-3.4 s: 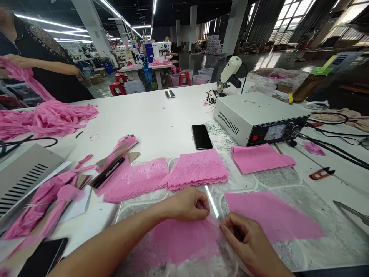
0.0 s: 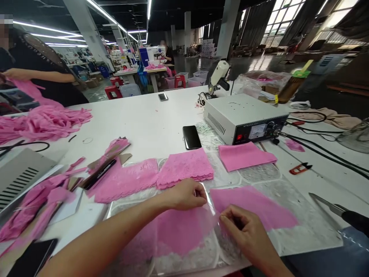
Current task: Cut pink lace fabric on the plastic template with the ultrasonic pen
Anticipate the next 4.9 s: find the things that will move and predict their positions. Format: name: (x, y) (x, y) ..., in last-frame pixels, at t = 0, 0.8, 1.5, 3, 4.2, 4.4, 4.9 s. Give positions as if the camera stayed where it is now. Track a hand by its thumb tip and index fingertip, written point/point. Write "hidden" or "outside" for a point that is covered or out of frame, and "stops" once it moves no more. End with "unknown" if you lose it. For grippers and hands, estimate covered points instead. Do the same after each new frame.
sheer pink lace piece: (184, 229) (183, 230) (178, 229) (228, 216) (246, 221) (250, 219) (252, 221)
left hand: (201, 204)/(204, 206) (198, 203)/(200, 206) (190, 198)/(191, 201) (227, 200)/(230, 202) (240, 201)/(245, 204) (244, 194)/(246, 201) (239, 190)/(242, 187)
right hand: (221, 214)/(228, 229) (217, 215)/(226, 231) (206, 211)/(218, 225) (250, 211)/(255, 224) (271, 204)/(274, 216) (285, 207)/(278, 214) (297, 217)/(292, 230)

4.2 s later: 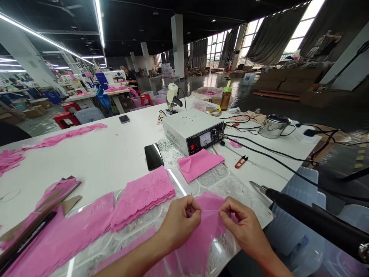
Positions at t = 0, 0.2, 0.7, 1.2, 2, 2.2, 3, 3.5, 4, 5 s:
sheer pink lace piece: (202, 237) (205, 234) (211, 233) (209, 229) (216, 248) (210, 247) (207, 245) (205, 241) stops
left hand: (196, 216)/(199, 219) (199, 208)/(203, 214) (200, 202)/(203, 197) (188, 197)/(190, 203) (212, 265)/(212, 220) (199, 235)/(191, 233) (192, 227)/(188, 235) (194, 227)/(187, 233) (191, 225)/(186, 232) (185, 222)/(182, 229)
right hand: (218, 209)/(223, 221) (225, 210)/(224, 218) (234, 216)/(236, 230) (239, 221)/(242, 232) (201, 223)/(208, 230) (200, 221)/(208, 228) (204, 212)/(212, 225) (200, 210)/(207, 220) (200, 205)/(205, 215) (200, 203)/(202, 209)

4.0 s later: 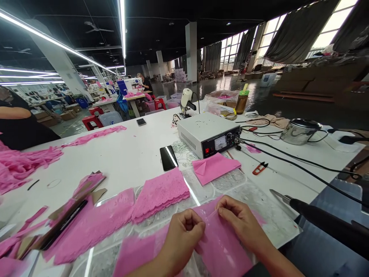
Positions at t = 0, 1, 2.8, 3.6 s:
sheer pink lace piece: (221, 245) (222, 243) (240, 223) (240, 223)
sheer pink lace piece: (140, 252) (140, 252) outside outside
left hand: (209, 225)/(203, 231) (201, 221)/(199, 228) (130, 258)/(136, 259) (127, 274)/(137, 265)
right hand: (217, 207)/(221, 217) (217, 205)/(219, 211) (202, 232)/(202, 235) (161, 261)/(161, 271)

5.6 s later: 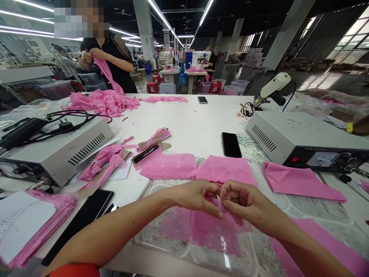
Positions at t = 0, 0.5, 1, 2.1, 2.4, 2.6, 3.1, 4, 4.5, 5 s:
sheer pink lace piece: (210, 223) (220, 211) (206, 219) (201, 223) (205, 222) (206, 223) (199, 227) (197, 228) (195, 226) (195, 224)
right hand: (218, 202)/(224, 205) (242, 198)/(225, 186) (230, 215)/(237, 228) (240, 227)/(228, 230) (245, 230)/(232, 233) (244, 233)/(233, 234) (244, 232)/(233, 233) (238, 235)/(246, 250) (240, 239)/(241, 247) (239, 237)/(247, 249)

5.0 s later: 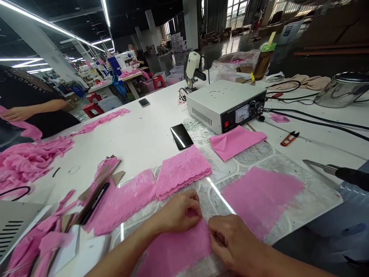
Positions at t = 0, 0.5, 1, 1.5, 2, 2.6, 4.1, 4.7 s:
sheer pink lace piece: (261, 199) (262, 198) (263, 195) (262, 192) (266, 190) (269, 192) stops
sheer pink lace piece: (176, 251) (183, 205) stops
black ultrasonic cutting pen: (349, 175) (349, 175) (349, 175) (349, 175) (349, 175) (349, 175) (349, 175) outside
left hand: (194, 218)/(201, 222) (211, 210)/(222, 211) (238, 213)/(249, 206) (244, 225)/(245, 209) (244, 216)/(244, 208) (280, 199)/(293, 186) (280, 195)/(291, 180) (279, 188)/(292, 176)
right hand: (215, 234)/(222, 244) (269, 192)/(262, 195) (307, 175)/(297, 173) (303, 174)/(299, 179) (307, 174)/(300, 174) (322, 186)/(304, 178) (333, 188)/(317, 179) unknown

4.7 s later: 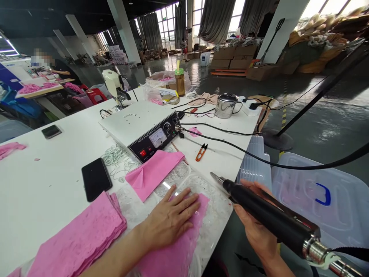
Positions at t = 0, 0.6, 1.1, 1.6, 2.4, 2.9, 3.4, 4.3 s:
black ultrasonic cutting pen: (276, 212) (279, 208) (297, 215) (291, 211) (296, 215) (272, 230) (252, 243) (269, 261)
left hand: (193, 223)/(201, 203) (192, 222)/(203, 206) (193, 223)/(203, 206) (195, 225)/(203, 206) (194, 227)/(203, 208) (168, 276)/(177, 250) outside/(180, 258) outside

